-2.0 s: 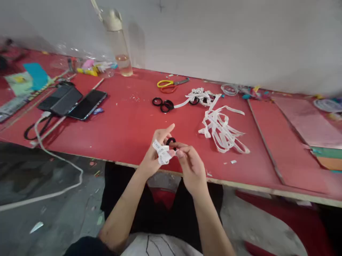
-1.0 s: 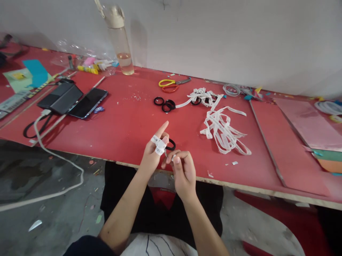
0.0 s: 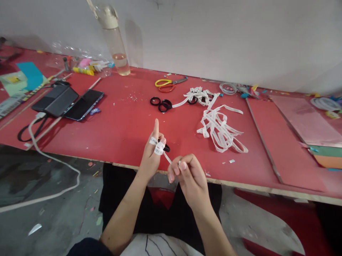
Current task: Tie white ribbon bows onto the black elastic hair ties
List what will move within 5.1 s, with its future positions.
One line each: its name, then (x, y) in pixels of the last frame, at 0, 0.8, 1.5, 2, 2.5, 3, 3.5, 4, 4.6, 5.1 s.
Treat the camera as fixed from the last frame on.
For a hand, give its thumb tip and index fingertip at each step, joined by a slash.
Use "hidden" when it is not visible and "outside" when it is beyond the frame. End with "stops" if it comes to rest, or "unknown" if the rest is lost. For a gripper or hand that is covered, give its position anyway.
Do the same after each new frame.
white printed ribbon bow: (158, 146) (160, 146) (152, 146) (149, 145) (159, 148) (162, 153) (160, 151) (163, 151) (163, 153) (165, 150)
black elastic hair tie: (166, 148) (169, 143) (163, 146) (160, 145) (166, 145) (168, 143) (168, 146) (172, 146) (171, 147) (174, 146)
left hand: (164, 137)/(157, 119) (166, 137)/(164, 120) (158, 132)/(163, 119) (155, 131)/(158, 118) (164, 140)/(161, 120) (173, 148)/(159, 119) (169, 143)/(158, 119) (173, 144)/(164, 120) (174, 148)/(161, 119) (174, 145)/(175, 127)
right hand: (182, 162)/(181, 172) (165, 154)/(163, 151) (162, 159)/(159, 173) (160, 164)/(160, 178) (171, 162)/(166, 168) (166, 153)/(164, 158) (167, 156)/(163, 163) (170, 155)/(167, 160) (169, 155)/(167, 159) (172, 155)/(171, 160)

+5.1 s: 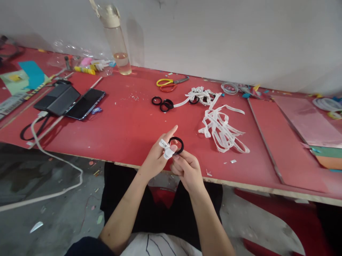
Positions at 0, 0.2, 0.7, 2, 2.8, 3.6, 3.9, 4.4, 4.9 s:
black elastic hair tie: (176, 146) (177, 144) (173, 141) (174, 143) (173, 143) (170, 142) (170, 140) (172, 140) (175, 139)
left hand: (176, 145)/(177, 127) (175, 145)/(177, 128) (174, 142)/(174, 127) (174, 147)/(178, 131) (174, 149)/(178, 132) (173, 145)/(173, 128) stops
right hand: (174, 154)/(173, 159) (175, 150)/(169, 153) (176, 151)/(176, 148) (175, 152)/(176, 154) (177, 152)/(177, 153) (176, 151)/(175, 150) (173, 153)/(172, 155) (178, 150)/(176, 150) (179, 147)/(176, 145)

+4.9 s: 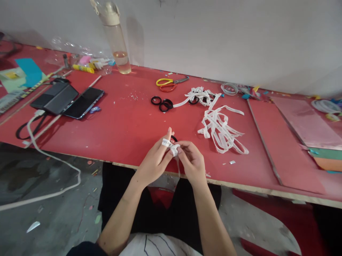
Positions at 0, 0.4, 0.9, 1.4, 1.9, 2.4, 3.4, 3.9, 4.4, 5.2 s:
white printed ribbon bow: (172, 147) (173, 145) (178, 149) (169, 142) (168, 142) (172, 143) (175, 151) (176, 145) (174, 155) (174, 141)
black elastic hair tie: (174, 139) (174, 139) (171, 143) (168, 147) (169, 145) (170, 144) (173, 142) (169, 140) stops
left hand: (173, 150)/(171, 127) (170, 147)/(172, 133) (173, 151)/(178, 146) (167, 144)/(168, 140) (165, 143)/(166, 140) (168, 146)/(168, 141) (171, 153)/(174, 150) (169, 147)/(170, 147) (176, 155)/(173, 147) (170, 145)/(168, 139)
right hand: (178, 148)/(175, 146) (179, 145)/(177, 144) (182, 144)/(179, 140) (171, 151)/(172, 161) (172, 153)/(174, 167) (176, 152)/(170, 156) (176, 150)/(177, 149) (179, 146)/(180, 141) (178, 148)/(174, 144) (171, 151)/(170, 153)

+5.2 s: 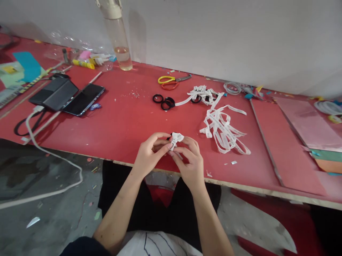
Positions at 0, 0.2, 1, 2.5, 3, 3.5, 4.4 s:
white printed ribbon bow: (176, 140) (178, 140) (175, 142) (177, 142) (176, 149) (171, 148) (173, 149)
black elastic hair tie: (170, 137) (172, 138) (170, 138) (171, 137) (170, 154) (165, 142) (169, 144)
left hand: (172, 144)/(169, 138) (173, 146)/(170, 145) (173, 146)/(169, 147) (173, 145)/(170, 148) (170, 147)/(176, 141) (172, 146)/(171, 144) (173, 148)/(170, 148)
right hand: (172, 150)/(171, 152) (174, 150)/(175, 152) (170, 152)/(173, 155) (176, 149)/(174, 153) (177, 153)/(177, 159) (177, 148)/(176, 150) (180, 147)/(180, 149)

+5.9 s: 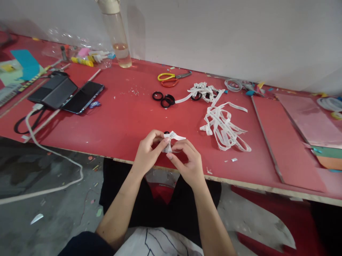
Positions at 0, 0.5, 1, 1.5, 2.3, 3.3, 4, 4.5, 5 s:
white printed ribbon bow: (171, 139) (170, 139) (174, 138) (174, 144) (175, 144) (174, 146) (175, 146) (176, 146) (172, 141)
black elastic hair tie: (166, 134) (165, 134) (167, 135) (165, 143) (166, 143) (166, 145) (166, 146) (167, 146) (161, 141)
left hand: (170, 139)/(165, 140) (168, 138)/(164, 139) (171, 142)/(171, 139) (173, 145)/(173, 143) (172, 147)/(173, 144) (173, 148)/(171, 147) (172, 148)/(171, 148) (173, 149)/(171, 150) (170, 141)/(168, 142)
right hand: (169, 153)/(172, 153) (169, 152)/(170, 154) (174, 148)/(175, 151) (178, 145)/(177, 144) (176, 145)/(176, 148) (175, 146)/(174, 148) (175, 145)/(175, 148) (178, 143)/(177, 147) (169, 152)/(173, 154)

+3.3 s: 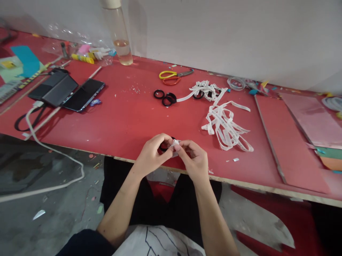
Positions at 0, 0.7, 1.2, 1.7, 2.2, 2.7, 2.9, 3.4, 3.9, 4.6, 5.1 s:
white printed ribbon bow: (175, 145) (176, 145) (177, 145) (173, 140) (173, 137) (173, 137) (173, 137) (173, 137) (172, 137) (171, 137) (174, 147)
black elastic hair tie: (167, 144) (167, 145) (168, 145) (162, 140) (162, 141) (161, 141) (161, 142) (160, 141) (160, 140) (160, 140) (166, 143)
left hand: (174, 147)/(172, 146) (173, 147)/(172, 147) (174, 149)/(172, 149) (171, 140)/(169, 141) (172, 140)/(168, 139) (173, 142)/(169, 139) (173, 143)/(169, 138) (172, 140)/(168, 137) (173, 139)/(168, 135) (172, 140)/(169, 137) (175, 147)/(174, 146)
right hand: (176, 145)/(175, 147) (177, 144)/(176, 147) (179, 142)/(178, 146) (171, 151)/(174, 153) (171, 151)/(171, 152) (172, 151)/(171, 154) (172, 151)/(172, 155) (170, 149)/(171, 152) (170, 151)/(170, 150) (174, 148)/(174, 147) (182, 143)/(180, 141)

